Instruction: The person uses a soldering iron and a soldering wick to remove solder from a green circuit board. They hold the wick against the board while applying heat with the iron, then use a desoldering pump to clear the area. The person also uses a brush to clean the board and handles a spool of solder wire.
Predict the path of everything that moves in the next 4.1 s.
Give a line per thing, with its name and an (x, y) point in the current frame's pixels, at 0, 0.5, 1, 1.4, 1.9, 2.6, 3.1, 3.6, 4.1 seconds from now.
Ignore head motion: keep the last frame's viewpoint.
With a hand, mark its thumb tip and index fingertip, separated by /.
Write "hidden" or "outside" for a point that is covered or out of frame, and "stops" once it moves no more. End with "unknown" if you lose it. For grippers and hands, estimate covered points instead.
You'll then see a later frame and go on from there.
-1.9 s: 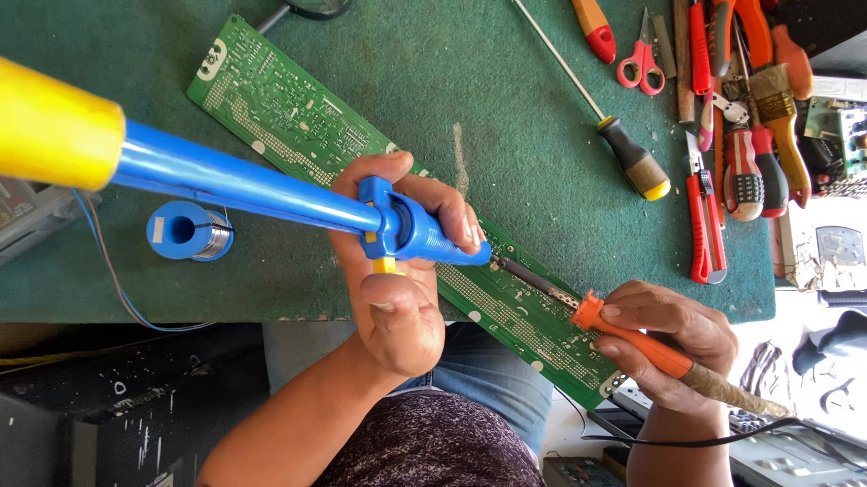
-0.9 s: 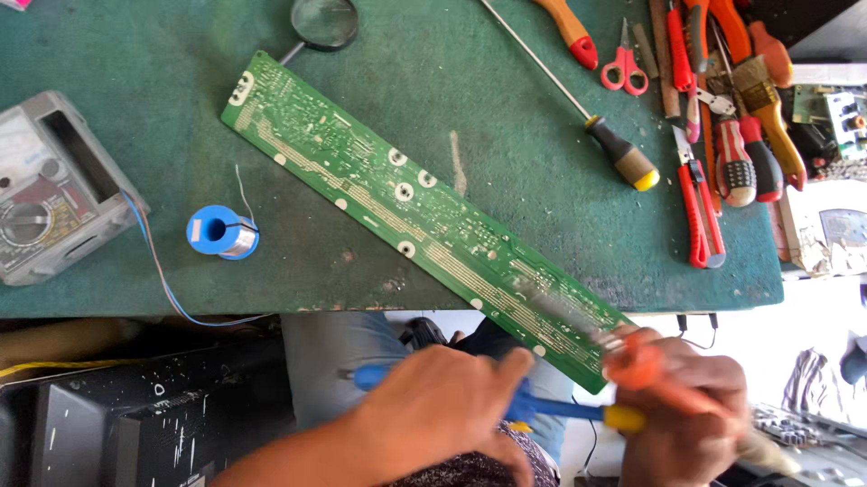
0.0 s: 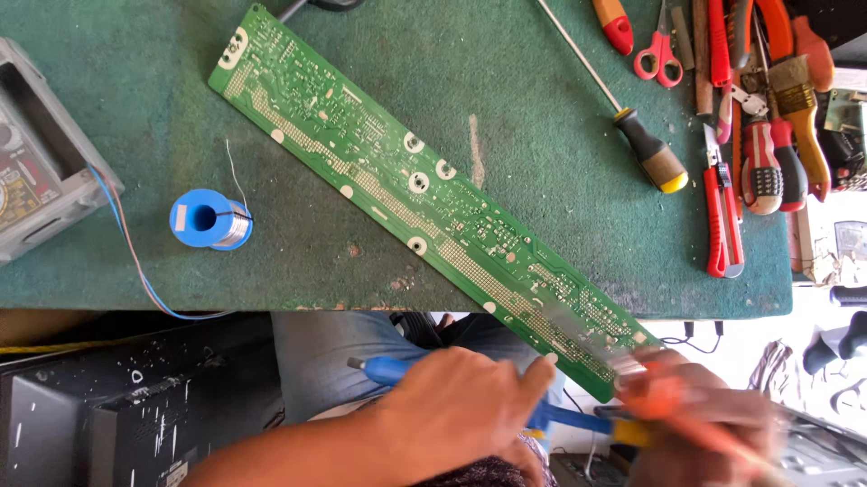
blue desoldering pump with yellow cap: (539, 413) (451, 312) (406, 225) (408, 226) (407, 223) stops
orange soldering iron: (660, 399) (730, 319) (644, 310) (638, 308) (636, 308) (632, 298) (631, 293) stops
small dark pump nozzle tip: (355, 363) (267, 352) hidden hidden hidden hidden hidden hidden hidden
left hand: outside/(540, 357) (460, 341)/(428, 303) (419, 246)/(384, 215) (421, 243)/(384, 216) (424, 243)/(385, 214) (429, 250)/(386, 216) stops
right hand: (717, 449)/(682, 416) (756, 339)/(761, 328) (671, 318)/(667, 303) (663, 322)/(659, 300) (668, 314)/(664, 296) (660, 305)/(654, 287) (657, 296)/(650, 287) stops

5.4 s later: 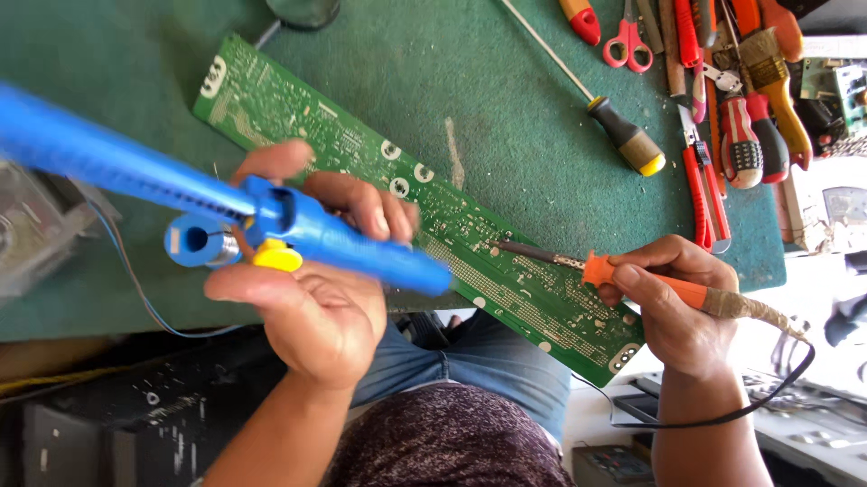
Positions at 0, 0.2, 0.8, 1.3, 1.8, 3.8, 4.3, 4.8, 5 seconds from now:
blue desoldering pump with yellow cap: (275, 219) (301, 240) (415, 265) (421, 263) (438, 264) (401, 373) (220, 172) (225, 117) (271, 166)
orange soldering iron: (607, 272) (606, 271) (603, 269) (601, 269) (602, 269) (532, 356) (760, 302) (768, 265) (864, 113)
small dark pump nozzle tip: hidden hidden hidden hidden hidden hidden hidden (383, 241) (413, 317)
left hand: (216, 290)/(309, 160) (286, 379)/(297, 164) (419, 370)/(417, 213) (424, 370)/(423, 213) (441, 372)/(438, 213) (519, 415)/(509, 388) (137, 151)/(301, 171) (137, 91)/(236, 102) (266, 145)/(295, 146)
right hand: (622, 269)/(623, 271) (620, 267)/(616, 269) (616, 265)/(614, 270) (614, 266)/(613, 267) (616, 268)/(614, 269) (597, 385)/(568, 362) (788, 391)/(752, 324) (752, 262)/(757, 256) (794, 141)/(837, 96)

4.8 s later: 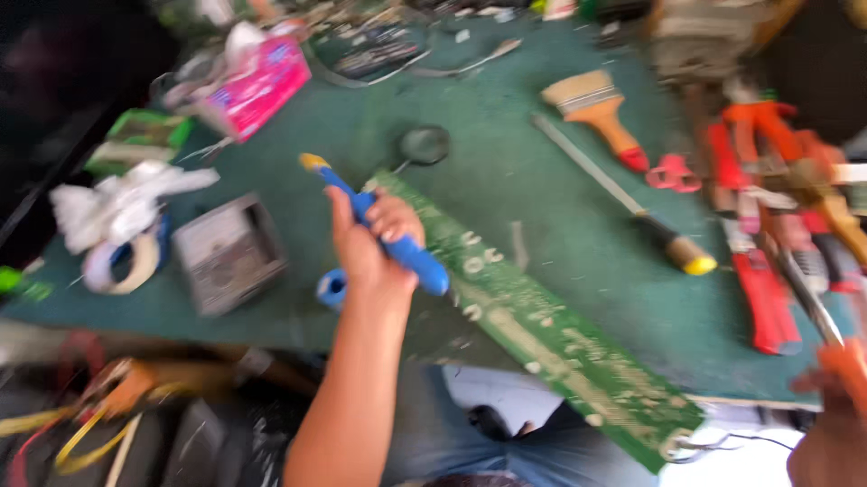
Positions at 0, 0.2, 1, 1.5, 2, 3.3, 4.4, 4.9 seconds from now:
blue desoldering pump with yellow cap: (366, 208) (387, 236) (366, 276) (364, 260) (409, 318) (339, 312) (368, 342) (439, 384)
orange soldering iron: (847, 365) (856, 212) (684, 62) (688, 75) (688, 75) hidden hidden hidden
small dark pump nozzle tip: (451, 295) (469, 354) (467, 357) (466, 358) hidden (496, 410) (484, 408) hidden
left hand: (326, 194)/(374, 200) (386, 223)/(402, 226) (362, 274)/(377, 256) (335, 261)/(378, 242) (377, 326)/(428, 288) (308, 329)/(360, 292) (397, 362)/(388, 325) (479, 417)/(446, 366)
right hand: (825, 360)/(832, 355) (794, 233)/(829, 200) (679, 89)/(672, 76) (662, 138)/(654, 122) (498, 443)/(486, 452) (496, 422)/(501, 397) (482, 411)/(482, 398) (481, 410)/(478, 399)

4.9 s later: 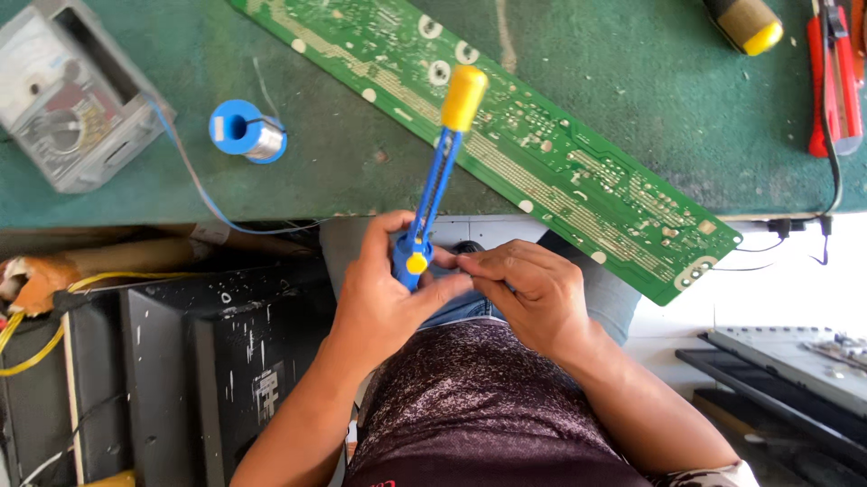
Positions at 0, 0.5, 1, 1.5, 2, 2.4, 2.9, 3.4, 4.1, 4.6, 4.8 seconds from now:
blue desoldering pump with yellow cap: (413, 253) (397, 257) (401, 266) (379, 265) (198, 239) (210, 238) (231, 232) (219, 279) (235, 250) (218, 258) (181, 272)
small dark pump nozzle tip: hidden hidden hidden (456, 280) (445, 297) (454, 291) (461, 295) (458, 286) (461, 301) (456, 305) (447, 304)
left hand: (466, 285)/(421, 229) (451, 288)/(415, 239) (445, 285)/(416, 238) (416, 290)/(389, 246) (156, 265)/(230, 197) (166, 263)/(239, 197) (185, 262)/(262, 196) (191, 323)/(264, 236) (196, 275)/(271, 215) (183, 304)/(243, 200) (168, 298)/(232, 219)
right hand: (468, 278)/(464, 265) (453, 287)/(449, 277) (456, 291)/(462, 279) (461, 291)/(461, 274) (459, 301)/(459, 286) (466, 290)/(464, 276) (468, 294)/(460, 285) (468, 291)/(463, 276) (474, 300)/(471, 290) (468, 303)/(465, 290) (462, 298)/(458, 284)

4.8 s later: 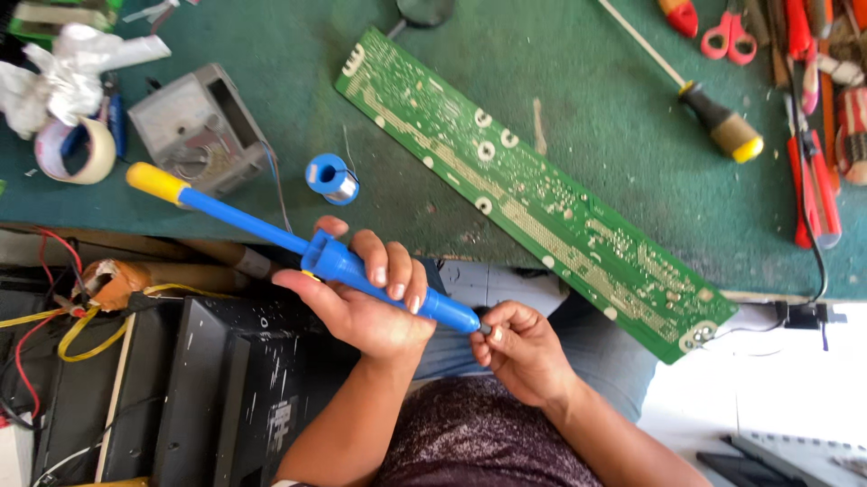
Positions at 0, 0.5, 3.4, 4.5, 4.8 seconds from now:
blue desoldering pump with yellow cap: (322, 256) (303, 37) (339, 67) stops
orange soldering iron: hidden outside (696, 206) (653, 218) (646, 210)
blue spool of solder wire: (332, 179) (332, 179) (496, 219) stops
small dark pump nozzle tip: (485, 329) (288, 202) (299, 168) stops
left hand: (282, 285)/(341, 233) (312, 75)/(283, 23) (525, 206)/(522, 180) (525, 210)/(515, 187) (525, 211)/(517, 188)
right hand: (492, 337)/(489, 325) (617, 390)/(615, 372) (812, 305)/(801, 278) (723, 297)/(732, 277) (715, 292)/(726, 272)

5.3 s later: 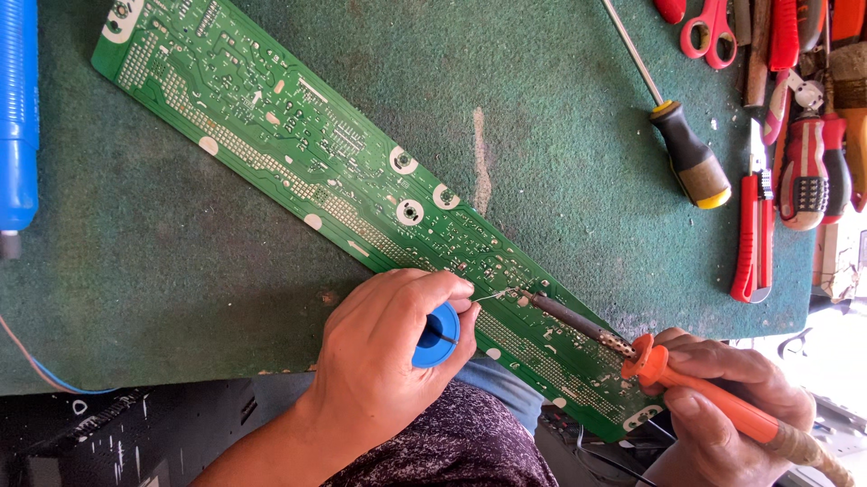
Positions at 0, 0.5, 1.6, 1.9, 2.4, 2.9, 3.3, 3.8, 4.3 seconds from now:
blue spool of solder wire: (432, 334) (429, 336) (431, 338) (436, 341) (441, 342) (447, 343) (442, 343) (428, 340) (203, 316)
left hand: (472, 309)/(465, 291) (472, 308)/(461, 289) (472, 310)/(463, 295) (474, 308)/(468, 296) (478, 303)/(469, 294) (484, 306)/(474, 293) (477, 304)/(467, 294) (472, 308)/(456, 295) (263, 267)/(228, 260)

